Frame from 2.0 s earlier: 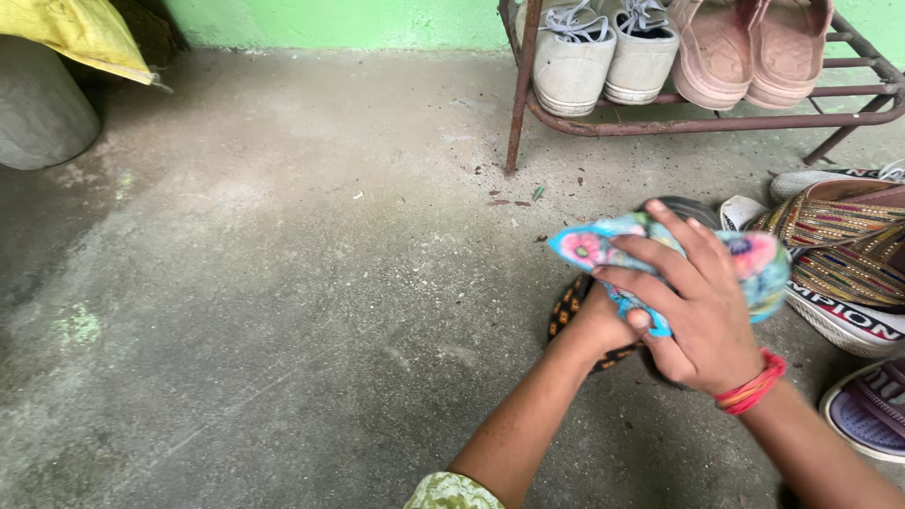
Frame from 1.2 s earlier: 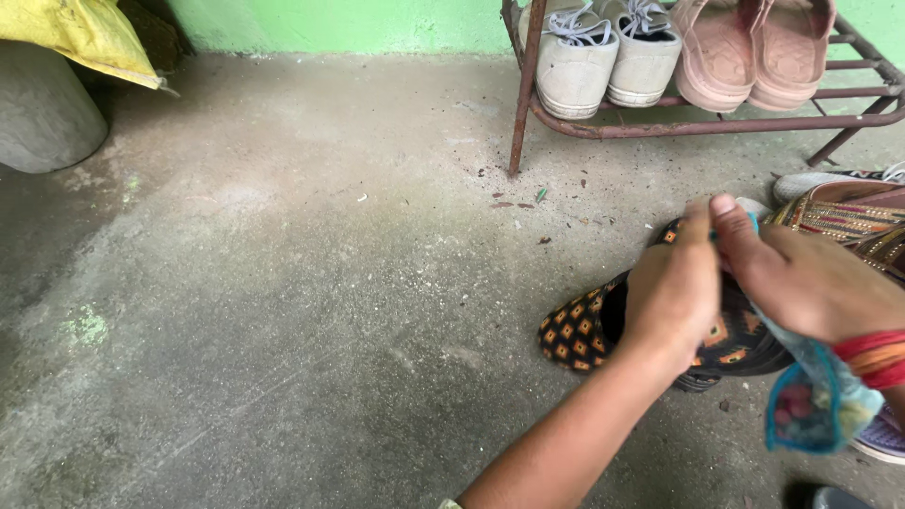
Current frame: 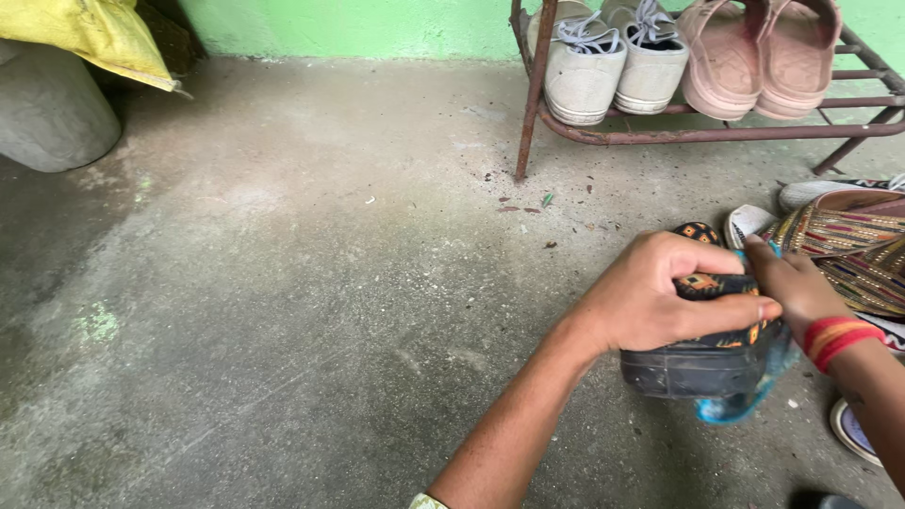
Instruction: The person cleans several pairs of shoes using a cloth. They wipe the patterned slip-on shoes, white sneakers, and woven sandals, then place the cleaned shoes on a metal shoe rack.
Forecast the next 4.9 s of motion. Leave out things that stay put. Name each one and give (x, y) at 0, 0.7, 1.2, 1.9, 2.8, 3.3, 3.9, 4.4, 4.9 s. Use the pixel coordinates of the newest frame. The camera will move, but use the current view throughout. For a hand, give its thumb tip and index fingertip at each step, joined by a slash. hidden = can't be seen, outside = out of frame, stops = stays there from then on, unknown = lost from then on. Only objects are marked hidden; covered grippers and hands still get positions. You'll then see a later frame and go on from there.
blue floral cloth: (749, 389) (755, 338) (753, 283) (589, 301) (587, 306) (587, 274) (587, 317) (600, 299) (602, 320)
black and orange patterned slip-on shoe: (696, 332) (613, 300) (607, 347) (599, 361) stops
left hand: (764, 317)/(733, 321) (685, 358)/(663, 354) (650, 391)/(632, 396) (602, 340)/(611, 312) (634, 365)/(646, 367) (599, 353)/(584, 339) (634, 359)/(649, 361) (627, 370)/(629, 376) (635, 374)/(634, 378)
right hand: (755, 240)/(747, 272) (792, 255)/(771, 288) (849, 240)/(811, 238) (600, 345)/(575, 308) (613, 340)/(589, 297) (598, 306)/(594, 256) (605, 352)/(588, 326) (618, 327)/(598, 293) (614, 344)/(601, 324)

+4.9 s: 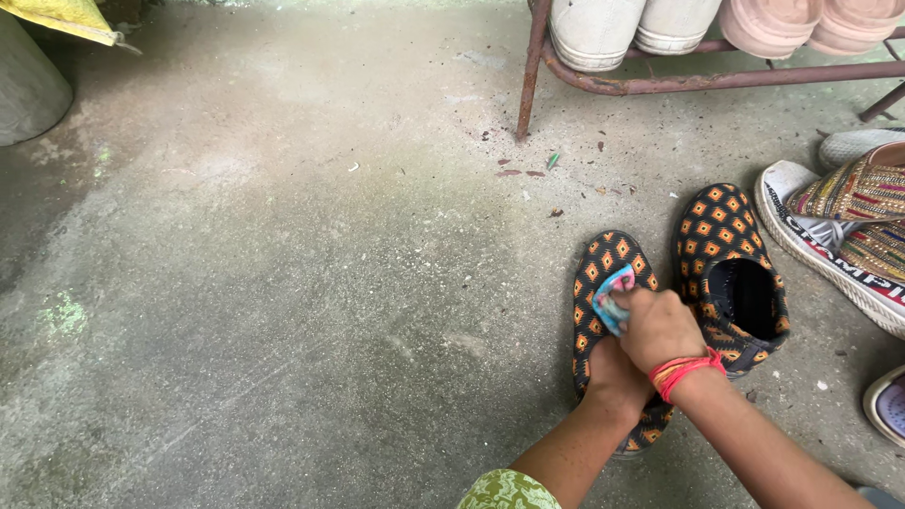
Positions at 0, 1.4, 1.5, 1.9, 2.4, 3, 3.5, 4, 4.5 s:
blue floral cloth: (614, 297) (609, 260) (615, 260) (582, 308) (586, 274) (574, 288) (613, 275) (628, 266) (616, 253)
black and orange patterned slip-on shoe: (611, 336) (615, 336) (620, 335) (618, 332) (618, 344) (623, 345) (618, 334) (621, 365) (628, 370)
left hand: (647, 352)/(645, 355) (645, 348)/(645, 343) (650, 347)/(651, 341) (597, 325)/(618, 301) (647, 340)/(658, 323) (634, 327)/(647, 305) (654, 384)/(646, 364) (621, 341)/(602, 242) (604, 302)/(588, 258)
right hand: (627, 324)/(612, 300) (630, 299)/(604, 251) (634, 295)/(610, 246) (601, 350)/(570, 309) (618, 307)/(572, 271) (609, 311)/(567, 284) (635, 316)/(614, 269) (634, 304)/(634, 255) (627, 285)/(616, 236)

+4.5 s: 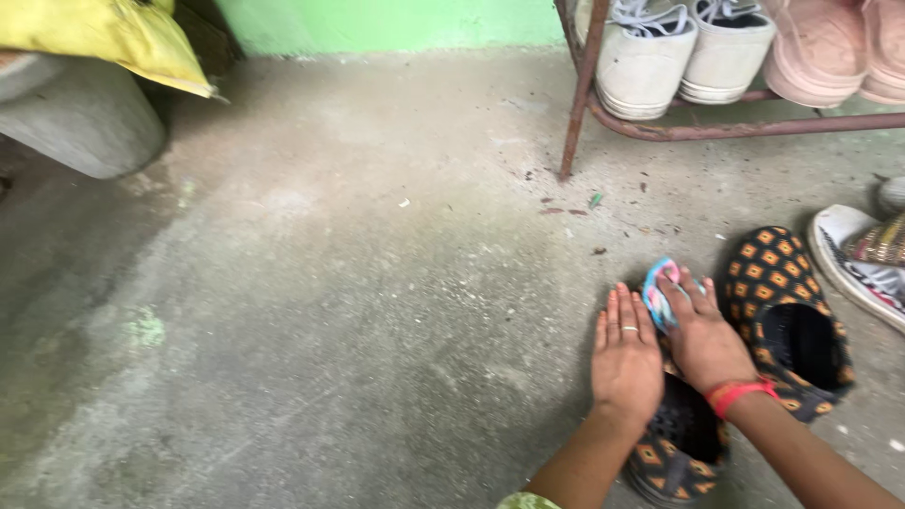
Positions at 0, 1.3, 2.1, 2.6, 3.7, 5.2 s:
blue floral cloth: (659, 290) (816, 414) (848, 428) (859, 392) (886, 57) (787, 42)
black and orange patterned slip-on shoe: (672, 410) (654, 325) (685, 318) (694, 319) (694, 23) outside
black and orange patterned slip-on shoe: (786, 320) (772, 344) (767, 347) (785, 329) outside outside
left hand: (647, 339)/(630, 294) (763, 295)/(736, 224) (700, 334)/(638, 300) (661, 307)/(639, 285) outside/(637, 6) (693, 15)/outside
right hand: (670, 323)/(659, 274) (801, 353)/(779, 348) (817, 378)/(806, 382) (806, 375)/(816, 352) outside (767, 14)/(787, 8)

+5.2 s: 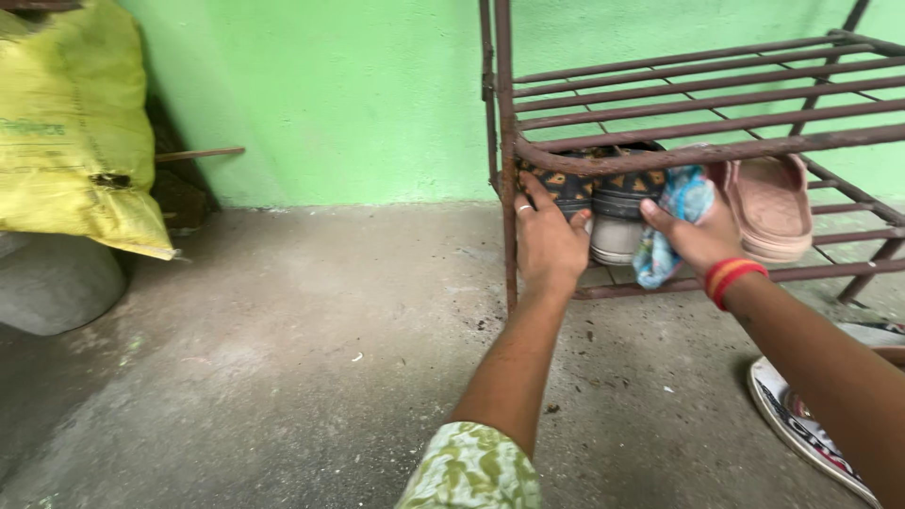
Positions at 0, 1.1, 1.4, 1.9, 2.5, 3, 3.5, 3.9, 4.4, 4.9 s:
blue floral cloth: (670, 226) (737, 349) (873, 420) outside outside outside (810, 471) (824, 504) outside outside
white and green sneaker: hidden hidden outside outside outside outside (802, 409) (759, 478) (807, 492) (807, 492)
left hand: (584, 211)/(514, 170) (669, 339)/(631, 271) (834, 443)/(809, 358) outside outside outside (772, 439)/(750, 434) (811, 469)/(755, 420) outside outside
right hand: (648, 205)/(665, 199) (705, 384)/(696, 322) (834, 447)/(813, 390) outside outside outside (820, 508)/(817, 426) outside/(801, 460) outside outside

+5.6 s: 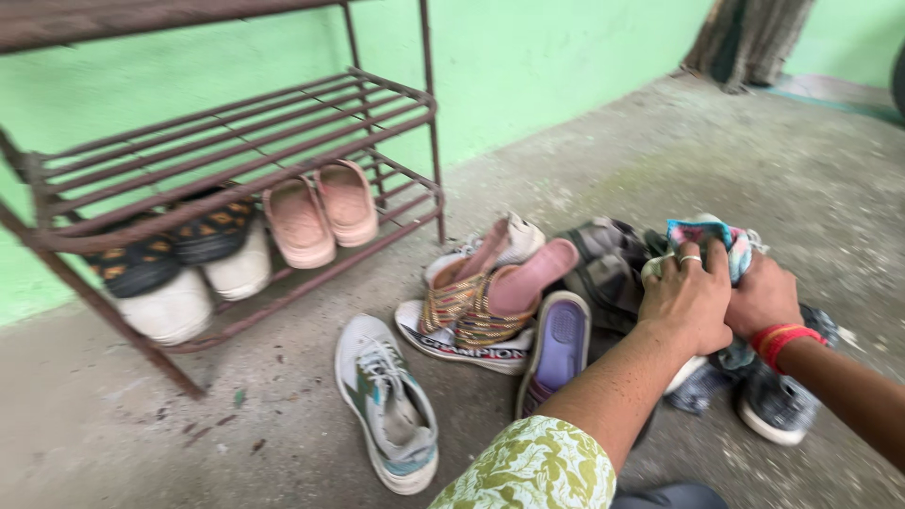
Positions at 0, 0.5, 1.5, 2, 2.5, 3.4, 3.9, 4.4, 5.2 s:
blue floral cloth: (711, 243) (518, 304) (363, 482) (410, 483) (409, 367) (331, 377) (422, 399) (336, 381) (376, 381)
white and green sneaker: (385, 403) (385, 403) (274, 471) outside stops
white and green sneaker: (700, 283) (427, 277) (277, 471) outside outside outside outside outside outside
left hand: (718, 333)/(709, 240) (505, 334)/(490, 271) (355, 508)/(323, 490) (374, 475)/(342, 433) (369, 446)/(349, 424) (379, 458)/(338, 420) (374, 458)/(341, 429) (371, 461)/(339, 433) (370, 463)/(338, 440)
right hand: (704, 274)/(722, 259) (551, 321)/(510, 280) (406, 484)/(367, 454) outside/(389, 497) (390, 384)/(437, 342) (353, 402)/(336, 382) (400, 391)/(403, 386) (356, 414)/(337, 393) (364, 381)/(385, 367)

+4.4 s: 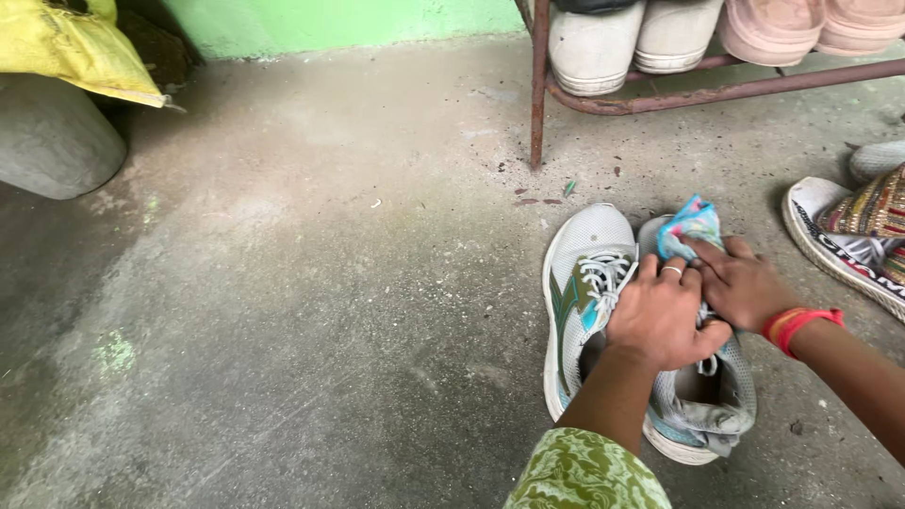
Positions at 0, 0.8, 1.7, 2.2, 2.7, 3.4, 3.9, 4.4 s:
blue floral cloth: (689, 229) (752, 253) (757, 343) (727, 300) (792, 279) (768, 265) (751, 250) (769, 252)
right hand: (694, 274)/(680, 242) (748, 243)/(765, 243) (739, 322)/(760, 321) (725, 305)/(751, 311) (799, 283)/(827, 305) (774, 298)/(811, 278) (763, 269)/(797, 269) (785, 278)/(802, 277)

